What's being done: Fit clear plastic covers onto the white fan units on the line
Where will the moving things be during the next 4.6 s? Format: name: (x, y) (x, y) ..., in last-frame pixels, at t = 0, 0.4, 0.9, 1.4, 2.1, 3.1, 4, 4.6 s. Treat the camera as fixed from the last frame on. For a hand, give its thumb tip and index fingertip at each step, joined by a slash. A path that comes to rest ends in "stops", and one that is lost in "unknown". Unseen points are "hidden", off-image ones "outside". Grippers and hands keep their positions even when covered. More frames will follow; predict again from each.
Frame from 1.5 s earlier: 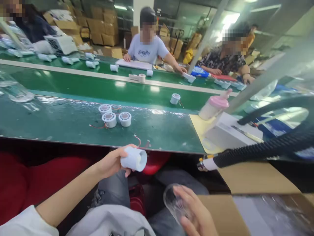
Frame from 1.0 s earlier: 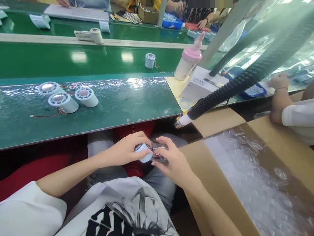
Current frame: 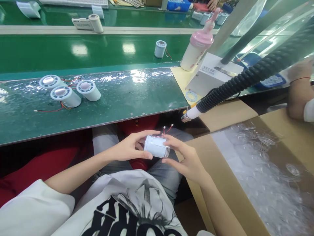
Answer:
white fan unit with wires: (156, 147) (164, 135) (178, 123) (176, 126) (172, 138) (166, 156) (165, 158) (164, 153)
clear plastic cover: (161, 148) (168, 139) (181, 127) (178, 129) (175, 141) (172, 158) (170, 160) (169, 155)
left hand: (154, 157)/(160, 134) (163, 142)/(165, 124) (179, 118)/(177, 113) (181, 117)/(172, 122) (166, 144)/(172, 127) (154, 172)/(175, 143) (153, 173)/(176, 147) (158, 168)/(171, 138)
right hand: (164, 159)/(163, 144) (167, 150)/(174, 137) (174, 133)/(181, 126) (180, 131)/(178, 127) (171, 152)/(179, 138) (179, 163)/(177, 147) (179, 143)/(169, 168) (168, 168)/(170, 152)

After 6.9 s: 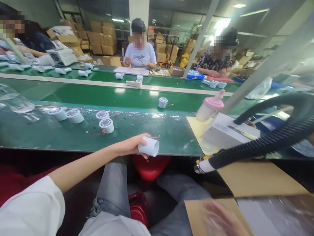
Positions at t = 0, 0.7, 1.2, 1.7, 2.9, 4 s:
white fan unit with wires: (149, 147) (169, 183) (174, 189) (175, 193) (174, 197) (175, 200)
clear plastic cover: hidden (175, 190) (177, 192) (178, 197) (178, 203) (179, 205)
left hand: (149, 143)/(151, 141) (173, 196)/(174, 177) (171, 204)/(181, 178) (169, 210)/(183, 180) (166, 215)/(186, 186) (164, 216)/(186, 190)

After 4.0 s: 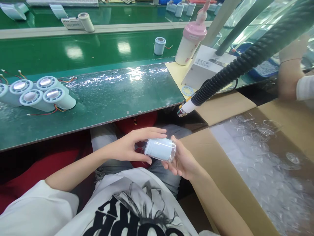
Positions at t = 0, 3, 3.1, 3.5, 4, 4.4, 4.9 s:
white fan unit with wires: (159, 149) (135, 44) stops
clear plastic cover: (164, 150) (136, 47) stops
white fan unit with wires: (59, 98) (93, 99) (104, 100) (136, 144) (146, 138) (148, 140) (150, 143)
clear plastic cover: hidden hidden hidden (156, 136) (158, 140) (156, 141) (155, 144)
left hand: (151, 164)/(168, 137) (97, 105)/(98, 95) (107, 103)/(108, 98) (144, 126)/(145, 139) (152, 141)/(154, 131) (153, 151)/(158, 132) (149, 156)/(158, 134)

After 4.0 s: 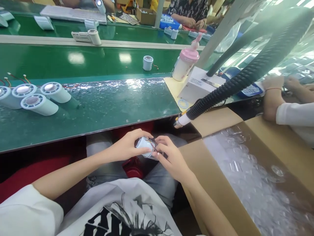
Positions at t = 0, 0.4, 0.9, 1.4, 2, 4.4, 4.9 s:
white fan unit with wires: (145, 147) (146, 149) (148, 152) (150, 154) (152, 159) outside outside
clear plastic cover: (156, 149) (154, 150) (153, 154) (155, 155) (158, 160) hidden (138, 160)
white fan unit with wires: (39, 104) (39, 104) (39, 104) (39, 104) (39, 104) (40, 111) (99, 146)
left hand: (151, 150)/(153, 140) (152, 161)/(157, 142) (147, 166)/(156, 144) (148, 165)/(157, 141) (148, 177)/(160, 144) (24, 110)/(8, 110) (88, 133)/(102, 139)
right hand: (154, 151)/(155, 156) (153, 151)/(155, 156) (160, 146)/(161, 156) (157, 167)/(157, 152) (162, 170)/(161, 151) unknown

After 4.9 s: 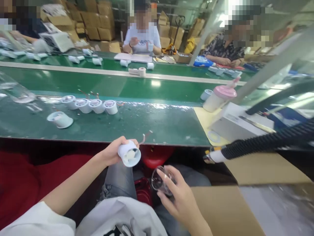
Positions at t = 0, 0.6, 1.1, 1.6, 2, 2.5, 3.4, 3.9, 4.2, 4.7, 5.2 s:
clear plastic cover: (163, 181) (176, 177) (178, 177) (180, 185) (187, 178) (203, 168) (203, 191) (198, 189) (193, 190) (189, 192) (188, 194)
white fan unit with wires: (130, 154) (170, 173) (176, 175) (177, 182) (186, 173) (204, 163) (193, 179) (191, 181) (192, 186) (186, 187) (184, 189)
left hand: (129, 141)/(135, 149) (170, 190)/(175, 165) (172, 185)/(178, 164) (169, 199)/(182, 168) (181, 182)/(188, 158) (202, 159)/(202, 151) (182, 184)/(195, 182) (179, 192)/(188, 192) (178, 203)/(194, 165) (173, 203)/(194, 172) (171, 206)/(195, 177)
right hand: (164, 190)/(158, 172) (180, 174)/(178, 185) (181, 184)/(180, 177) (179, 201)/(183, 177) (184, 190)/(194, 176) (197, 172)/(207, 166) (208, 205)/(211, 182) (205, 203)/(204, 179) (190, 206)/(200, 185) (187, 208)/(196, 185) (194, 208)/(194, 183)

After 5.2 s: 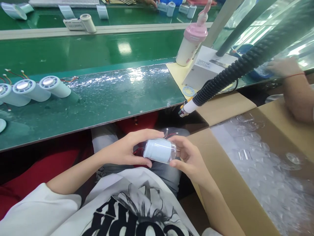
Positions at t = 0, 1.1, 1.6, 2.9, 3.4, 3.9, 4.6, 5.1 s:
clear plastic cover: (165, 152) (164, 154) (162, 150) hidden (119, 47) stops
white fan unit with wires: (158, 151) (158, 154) (157, 149) hidden (118, 45) stops
white fan unit with wires: (55, 87) (55, 87) (55, 87) hidden hidden (109, 118) (156, 139) (157, 140)
left hand: (150, 168)/(166, 136) (149, 170)/(164, 141) (153, 161)/(161, 136) unknown
right hand: (169, 162)/(168, 142) (169, 137)/(163, 163) (169, 149)/(167, 140) (247, 136)/(249, 136) unknown

